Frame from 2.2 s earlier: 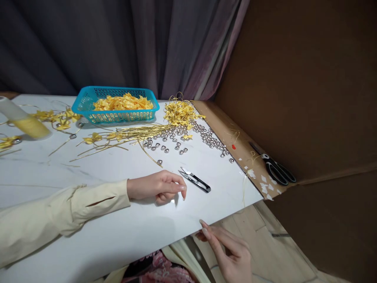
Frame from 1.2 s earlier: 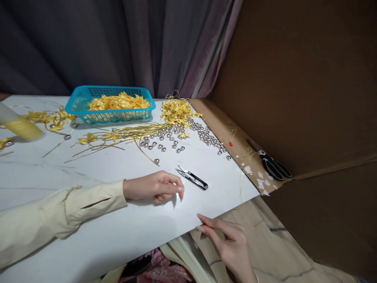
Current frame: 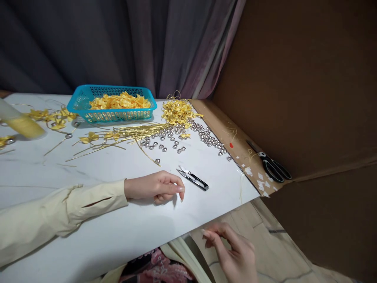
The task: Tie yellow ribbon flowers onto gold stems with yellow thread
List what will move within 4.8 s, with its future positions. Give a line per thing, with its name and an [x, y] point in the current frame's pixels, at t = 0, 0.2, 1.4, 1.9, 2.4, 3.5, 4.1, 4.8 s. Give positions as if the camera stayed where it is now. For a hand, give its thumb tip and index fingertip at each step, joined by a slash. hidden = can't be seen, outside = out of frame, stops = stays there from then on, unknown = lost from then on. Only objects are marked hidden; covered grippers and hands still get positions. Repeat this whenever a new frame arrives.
left hand: [185, 189]/[180, 200] [185, 190]/[181, 201] [187, 189]/[181, 197] [187, 189]/[180, 198] [183, 184]/[179, 192] [183, 186]/[179, 194] [185, 186]/[179, 195] [185, 189]/[181, 198]

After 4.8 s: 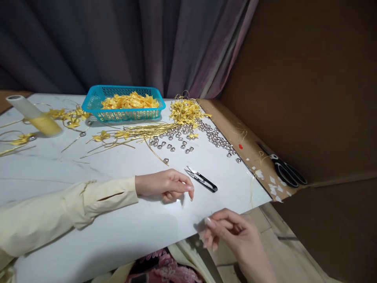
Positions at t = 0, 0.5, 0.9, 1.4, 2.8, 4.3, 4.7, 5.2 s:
thin yellow thread: hidden [194, 190] [195, 190] [194, 192] [194, 193] stops
left hand: [196, 189]/[190, 198] [194, 189]/[189, 197] [193, 190]/[189, 197] [193, 192]/[188, 199] [194, 193]/[188, 201] [192, 190]/[188, 202] [200, 195]/[184, 204] [195, 194]/[184, 204]
right hand: [206, 219]/[207, 229] [196, 193]/[191, 200] [197, 192]/[194, 198] [196, 195]/[195, 200] [196, 195]/[194, 200] [195, 196]/[194, 204] [192, 198]/[190, 208] [192, 197]/[189, 208]

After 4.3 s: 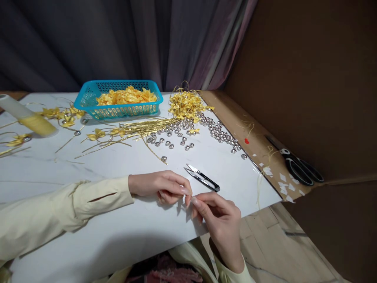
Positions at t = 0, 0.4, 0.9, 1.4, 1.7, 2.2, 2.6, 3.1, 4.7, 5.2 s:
thin yellow thread: [190, 196] [192, 200] [191, 198] [191, 195] [190, 191] [180, 185] [181, 190] [172, 183] [44, 159] [37, 145]
left hand: [189, 192]/[185, 205] [198, 198]/[181, 207] [194, 196]/[182, 207] [194, 192]/[182, 203] [192, 184]/[182, 195] [174, 176]/[171, 186] [189, 186]/[180, 199] [167, 172]/[161, 181] outside outside
right hand: [193, 199]/[191, 207] [190, 200]/[188, 211] [190, 200]/[187, 211] [191, 198]/[187, 209] [192, 198]/[190, 212] [184, 191]/[187, 206] [178, 194]/[182, 208] [175, 191]/[179, 205] [15, 157]/[46, 167] outside/[45, 157]

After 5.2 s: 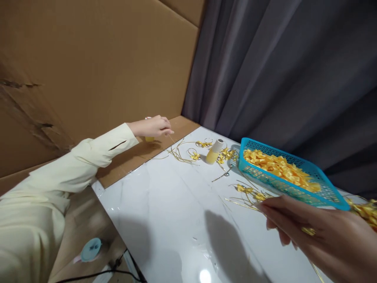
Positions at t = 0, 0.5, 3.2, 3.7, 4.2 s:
thin yellow thread: [254, 204] [244, 210] [245, 233] hidden hidden
left hand: [172, 132]/[165, 137] [166, 140]/[160, 142] [169, 146]/[167, 150] [181, 195]/[185, 175] [182, 198]/[187, 175]
right hand: [261, 210]/[262, 223] [251, 209]/[252, 224] unknown

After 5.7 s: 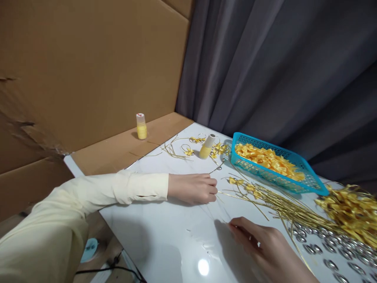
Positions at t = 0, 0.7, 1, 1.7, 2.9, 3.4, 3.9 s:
thin yellow thread: [224, 221] [221, 219] [220, 217] [224, 220] [233, 231] [242, 225] [250, 232]
left hand: [209, 200]/[202, 201] [185, 158]/[180, 164] [177, 145]/[169, 152] [215, 234]/[221, 213] [219, 223]/[201, 224] [208, 202]/[192, 201] [201, 196]/[188, 196]
right hand: [233, 226]/[229, 235] [229, 222]/[222, 229] [228, 220]/[223, 229] [235, 224]/[227, 230] [259, 240]/[246, 246] [287, 245]/[279, 258] [319, 276]/outside

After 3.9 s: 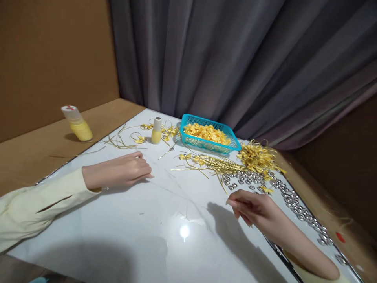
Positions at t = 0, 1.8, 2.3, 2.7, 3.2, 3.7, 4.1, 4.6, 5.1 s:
yellow thread spool with red-marked top: [78, 124] [125, 158] [123, 155] [124, 153] [125, 151] [125, 143] [126, 136] stops
thin yellow thread: [191, 191] hidden [270, 229] [267, 227] [265, 225] [266, 223] [265, 220] [257, 215] [243, 213]
left hand: [152, 177]/[141, 181] [133, 161]/[141, 158] [131, 158]/[131, 153] unknown

